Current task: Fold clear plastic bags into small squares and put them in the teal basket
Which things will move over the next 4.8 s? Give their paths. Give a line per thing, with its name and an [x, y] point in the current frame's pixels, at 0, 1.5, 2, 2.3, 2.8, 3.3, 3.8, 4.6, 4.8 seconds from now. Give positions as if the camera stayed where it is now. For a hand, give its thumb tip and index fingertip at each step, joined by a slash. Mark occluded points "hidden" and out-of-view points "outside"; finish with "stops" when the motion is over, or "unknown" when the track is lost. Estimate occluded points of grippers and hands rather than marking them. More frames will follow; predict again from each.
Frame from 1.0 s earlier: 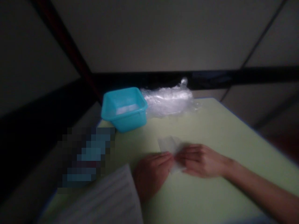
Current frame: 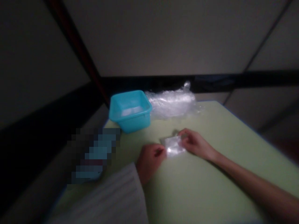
clear plastic bag: [173, 146] [172, 151] [172, 153] [173, 153] [171, 149] [171, 147] [170, 145] [174, 148] [175, 147]
left hand: [165, 152]/[167, 157] [178, 166]/[175, 145] [181, 172]/[173, 147] [181, 172]/[172, 147] [178, 173]/[176, 149] [163, 155]/[168, 147] [165, 145]/[169, 143] [168, 147]/[166, 151] [169, 148]/[166, 152]
right hand: [178, 144]/[179, 139] [172, 168]/[168, 141] [172, 169]/[168, 142] [171, 170]/[168, 142] [175, 165]/[172, 139] [180, 155]/[176, 155] [180, 150]/[177, 153] [178, 151]/[182, 149] [178, 150]/[182, 149]

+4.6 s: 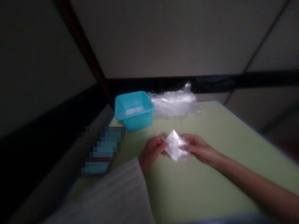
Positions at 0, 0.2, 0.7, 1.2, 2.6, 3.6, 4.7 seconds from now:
clear plastic bag: [175, 146] [177, 145] [176, 132] [168, 129] [166, 117] [167, 130] [169, 127]
teal plastic basket: [135, 111] [135, 111] [135, 111] [134, 109] [171, 118] [175, 123] [175, 122]
left hand: [170, 144]/[168, 149] [171, 145]/[168, 149] [148, 127]/[146, 123] [136, 125]/[136, 123] [150, 142]/[148, 135] [157, 140]/[159, 134] [158, 138]/[162, 133]
right hand: [179, 148]/[183, 146] [179, 146]/[183, 146] [175, 130]/[179, 130] [164, 123]/[170, 126] [168, 105]/[171, 106] [170, 122]/[169, 123] [178, 141]/[173, 146]

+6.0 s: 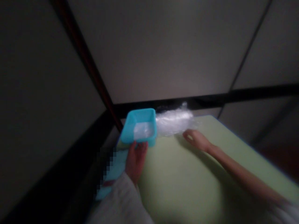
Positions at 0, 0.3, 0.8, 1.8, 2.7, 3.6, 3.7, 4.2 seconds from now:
clear plastic bag: hidden hidden [178, 123] [193, 169] [187, 184] [191, 184] stops
right hand: [187, 138]/[184, 139] [180, 132]/[178, 133] [178, 127]/[180, 125] [185, 174]/[182, 176] [183, 166]/[189, 161] [182, 163]/[177, 153] [181, 167]/[176, 153] [180, 170]/[176, 154]

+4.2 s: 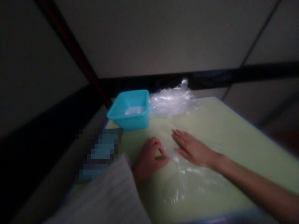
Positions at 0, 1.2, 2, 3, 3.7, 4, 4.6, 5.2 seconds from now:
clear plastic bag: [187, 168] [187, 177] [188, 177] [190, 179] [195, 173] [191, 170] [195, 156] [184, 156]
left hand: [165, 159]/[164, 157] [144, 131]/[142, 130] [175, 166]/[171, 143] [179, 173]/[176, 149] [185, 186]/[174, 149] [167, 153]/[167, 145] [176, 168]/[180, 156] [166, 155]/[168, 141]
right hand: [176, 153]/[172, 136] [183, 174]/[169, 144] [188, 164]/[180, 138] [180, 172]/[172, 141] [198, 140]/[194, 131] [196, 138]/[201, 137] [199, 125]/[203, 126] [212, 151]/[197, 136]

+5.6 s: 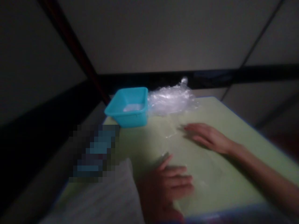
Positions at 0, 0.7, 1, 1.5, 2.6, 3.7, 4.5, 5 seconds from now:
clear plastic bag: [188, 158] [183, 156] [185, 160] [183, 161] [181, 165] [180, 162] [184, 163] [190, 159]
left hand: [194, 221]/[202, 195] [157, 145]/[160, 137] [158, 145]/[159, 134] [162, 146]/[159, 133] [157, 139]/[158, 140] [163, 144]/[159, 147] [167, 149]/[170, 147] [160, 141]/[157, 132]
right hand: [193, 141]/[184, 132] [189, 154]/[179, 143] [185, 184]/[168, 170] [190, 154]/[181, 148] [189, 159]/[182, 156] [184, 159]/[184, 163] [190, 153]/[181, 132] [200, 146]/[189, 129]

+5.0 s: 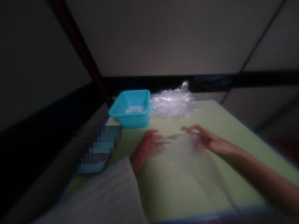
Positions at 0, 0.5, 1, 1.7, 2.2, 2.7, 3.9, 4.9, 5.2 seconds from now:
clear plastic bag: [191, 161] [181, 165] [186, 165] [187, 164] [189, 161] [187, 161] [185, 159] [185, 166] [185, 166]
left hand: [161, 142]/[158, 134] [153, 132]/[150, 122] [184, 194]/[195, 172] [185, 217]/[197, 196] [161, 150]/[165, 137] [159, 143]/[162, 131] [155, 128]/[154, 127] [168, 158]/[171, 139] [168, 158]/[170, 139]
right hand: [200, 149]/[190, 131] [202, 155]/[187, 137] [189, 154]/[184, 128] [186, 149]/[180, 135] [180, 192]/[164, 160] [188, 221]/[162, 182] [178, 191]/[164, 161] [179, 164]/[172, 141] [179, 160]/[173, 139]

